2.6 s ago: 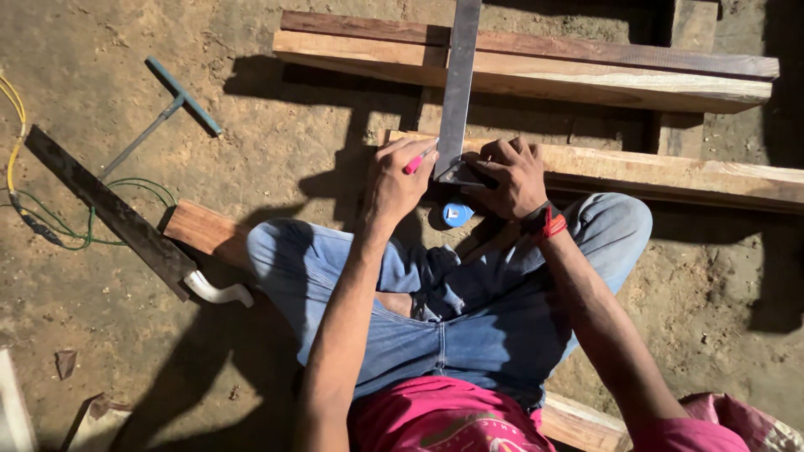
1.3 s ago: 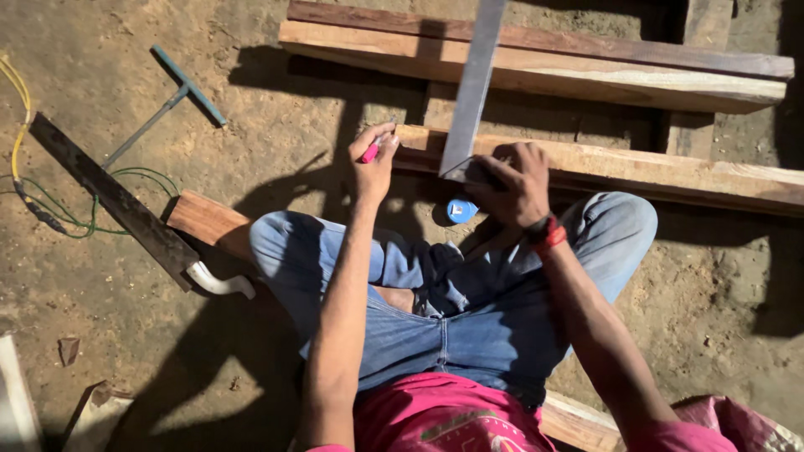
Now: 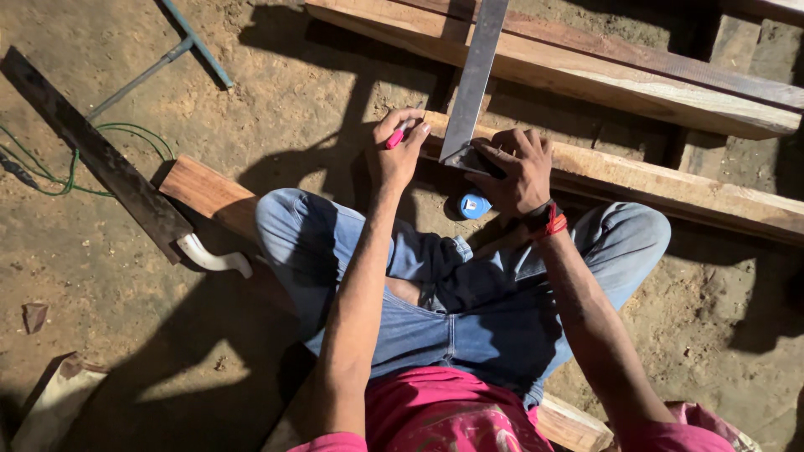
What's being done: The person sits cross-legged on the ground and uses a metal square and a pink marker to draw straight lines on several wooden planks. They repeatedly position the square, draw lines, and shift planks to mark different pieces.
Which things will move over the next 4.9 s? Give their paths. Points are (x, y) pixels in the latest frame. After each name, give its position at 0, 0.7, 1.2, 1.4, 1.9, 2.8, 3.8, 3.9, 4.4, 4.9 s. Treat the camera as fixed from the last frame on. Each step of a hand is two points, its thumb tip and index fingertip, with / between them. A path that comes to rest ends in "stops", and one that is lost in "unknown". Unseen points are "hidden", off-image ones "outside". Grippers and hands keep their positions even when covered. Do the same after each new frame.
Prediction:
metal try square: (474, 85) (473, 84) (463, 86) (461, 84) (460, 84) (419, 159) (325, 108) (320, 110) (339, 115) (344, 118)
pink marker pen: (398, 136) (427, 139) (414, 131) (403, 156) (402, 155) (387, 262) (345, 177) (341, 176) (355, 176) (368, 181)
long pale wooden plank: (641, 183) (641, 183) (641, 183) (641, 183) (641, 183) (641, 183) (614, 176) (616, 180) (625, 181) (625, 198)
brown wooden plank: hidden hidden (675, 172) (675, 172) (675, 172) (675, 172) (630, 160) (626, 162) (622, 163) (644, 159)
left hand: (429, 122)/(420, 110) (449, 122)/(440, 115) (436, 117)/(437, 110) (427, 139)/(428, 133) (424, 142)/(427, 134) (420, 241)/(421, 237) (377, 178)/(350, 160) (375, 175)/(349, 160) (376, 166)/(365, 159) (385, 168)/(376, 161)
right hand: (471, 178)/(479, 144) (470, 179)/(477, 145) (457, 180)/(461, 144) (453, 179)/(458, 143) (453, 178)/(456, 141) (453, 263)/(457, 229) (560, 172)/(566, 135) (571, 178)/(577, 140) (616, 177)/(632, 146) (614, 157)/(624, 103)

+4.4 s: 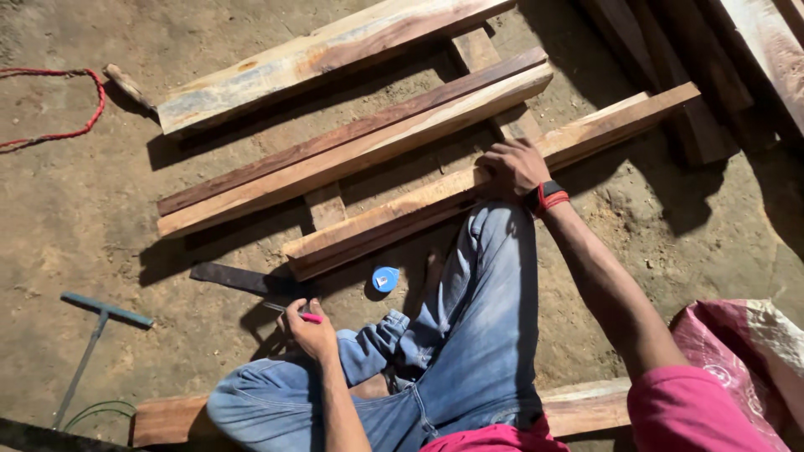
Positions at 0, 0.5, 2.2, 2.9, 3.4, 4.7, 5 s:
metal try square: (255, 282) (255, 286) (256, 285) (251, 287) (228, 282) stops
pink marker pen: (303, 315) (313, 313) (305, 322) (319, 307) (341, 282) (325, 259) (326, 265)
brown wooden plank: (477, 167) (490, 153) (342, 39) (343, 92) stops
cracked reddish and pale timber: (361, 141) (361, 141) (361, 141) (361, 141) (375, 138) (438, 139) (447, 148)
left hand: (314, 295)/(301, 297) (320, 293)/(309, 293) (312, 297)/(298, 297) (331, 288)/(299, 283) (361, 270)/(331, 256) (338, 264)/(318, 227) (337, 275)/(321, 241)
right hand: (486, 177)/(476, 150) (475, 164)/(447, 128) (344, 79)/(306, 11) (402, 190)/(373, 149) (374, 161)/(347, 114) (416, 162)/(396, 115) (425, 175)/(411, 137)

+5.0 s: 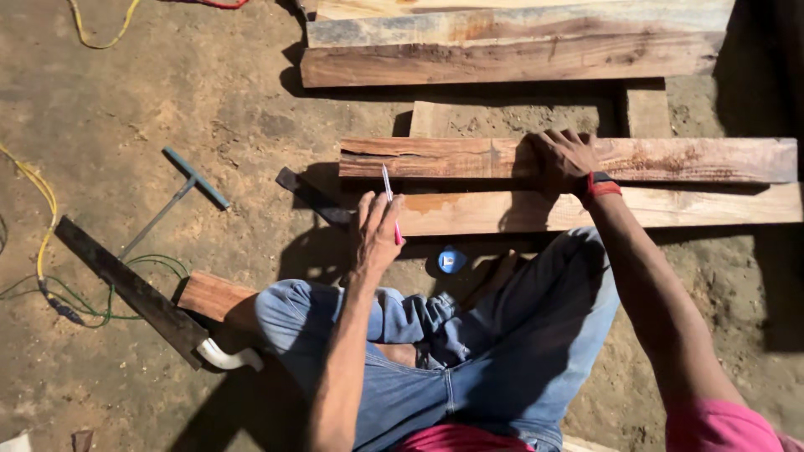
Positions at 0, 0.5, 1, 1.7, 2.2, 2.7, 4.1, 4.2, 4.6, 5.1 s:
metal try square: (317, 201) (317, 201) (317, 201) (333, 215) (354, 219) (430, 122) (423, 132) stops
pink marker pen: (394, 221) (380, 210) (372, 172) (375, 257) (375, 281) (358, 273) (399, 154) (403, 152) (408, 183) (401, 114)
long pale wooden plank: (616, 207) (581, 210) (629, 164) (586, 156) stops
cracked reddish and pale timber: (565, 159) (350, 152) stops
left hand: (399, 234)/(401, 197) (392, 235)/(392, 186) (378, 186)/(381, 143) (385, 250)/(368, 228) (397, 260)/(374, 245) (375, 257)/(354, 241) (411, 140)/(407, 135) (415, 141)/(411, 138) (417, 171)/(413, 176) (415, 118)/(401, 125)
right hand: (523, 176)/(527, 133) (535, 222)/(514, 185) (560, 170)/(534, 154) (478, 225)/(482, 193) (394, 274)/(384, 230) (460, 197)/(459, 168) (459, 206)/(451, 176) stops

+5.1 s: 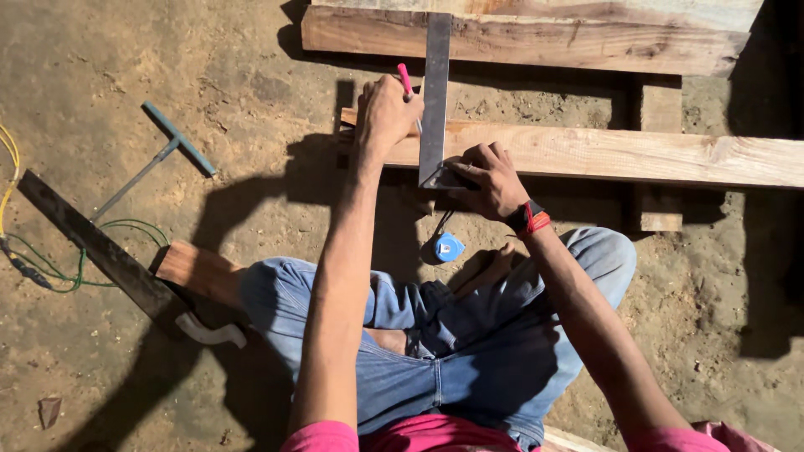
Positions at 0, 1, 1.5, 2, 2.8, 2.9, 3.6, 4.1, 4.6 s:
metal try square: (435, 110) (434, 109) (439, 105) (419, 109) stops
pink marker pen: (407, 88) (386, 176) (332, 255) (341, 257) (355, 203) (368, 159) (386, 168) (386, 120) (351, 230)
left hand: (421, 94)/(405, 100) (404, 172)/(403, 163) (347, 235)/(350, 233) (356, 237)/(356, 231) (372, 176)/(370, 165) (385, 133)/(386, 120) (403, 162)/(400, 155) (401, 116)/(402, 120) (365, 217)/(364, 210)
right hand: (455, 192)/(450, 163) (455, 192)/(449, 162) (453, 193)/(457, 161) (436, 189)/(435, 156) (439, 192)/(435, 160) (438, 191)/(435, 161) (434, 191)/(431, 162) stops

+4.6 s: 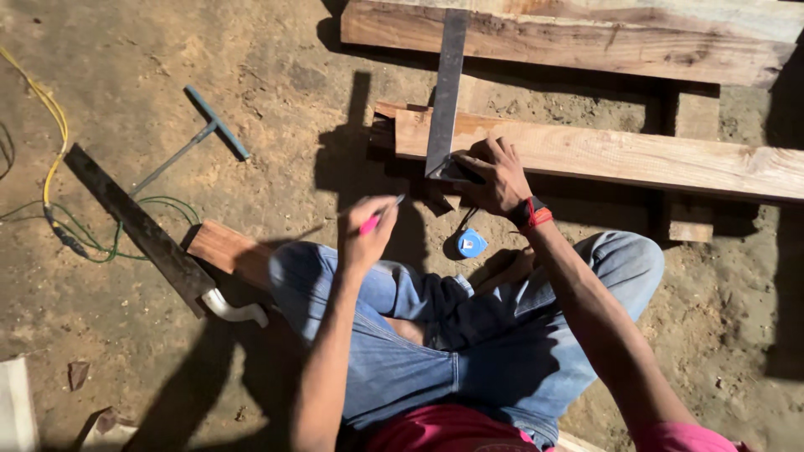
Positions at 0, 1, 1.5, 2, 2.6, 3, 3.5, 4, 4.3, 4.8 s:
metal try square: (445, 103) (440, 101) (438, 106) (437, 102) (434, 103) (433, 104) (393, 203) (342, 236) (339, 218) (369, 193)
pink marker pen: (374, 221) (364, 245) (367, 200) (405, 129) (393, 147) (396, 165) (405, 283) (361, 310) (365, 302) (378, 293)
long pale wooden plank: (616, 153) (616, 153) (616, 153) (616, 153) (616, 153) (616, 153) (616, 153) (632, 149) (631, 149) (456, 133)
left hand: (389, 209)/(388, 202) (378, 227)/(374, 216) (382, 177)/(378, 164) (422, 115)/(421, 105) (412, 138)/(413, 131) (416, 152)/(412, 148) (433, 270)/(422, 256) (394, 294)/(377, 275) (396, 283)/(377, 266) (414, 274)/(393, 250)
right hand: (457, 185)/(457, 154) (453, 189)/(453, 155) (450, 191)/(452, 157) (447, 189)/(448, 155) (448, 191)/(448, 157) (443, 190)/(441, 154) (416, 277)/(414, 243) (633, 167)/(652, 120) (613, 168)/(637, 114) (461, 134)/(468, 96)

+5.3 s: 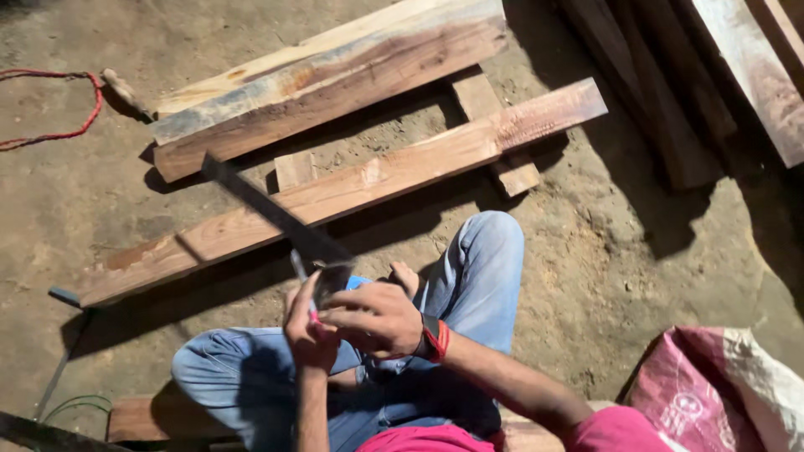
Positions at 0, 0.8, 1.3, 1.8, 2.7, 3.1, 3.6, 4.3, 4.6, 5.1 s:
metal try square: (289, 226) (385, 142) (423, 139) (421, 138) (425, 135) stops
pink marker pen: (310, 305) (458, 263) (527, 231) (528, 231) (472, 147) (487, 172) (470, 146) (487, 147) (474, 154) (491, 154)
left hand: (335, 298)/(316, 274) (410, 233)/(391, 199) (426, 217)/(420, 190) (422, 217)/(415, 191) (416, 213)/(419, 188) stops
right hand: (348, 333)/(331, 319) (460, 265)/(463, 256) (534, 233)/(524, 222) (535, 231)/(523, 220) (458, 147)/(457, 134) (474, 179)/(468, 164) (455, 145)/(453, 134) (467, 151)/(470, 145) (456, 151)/(468, 149) (472, 153)/(476, 144)

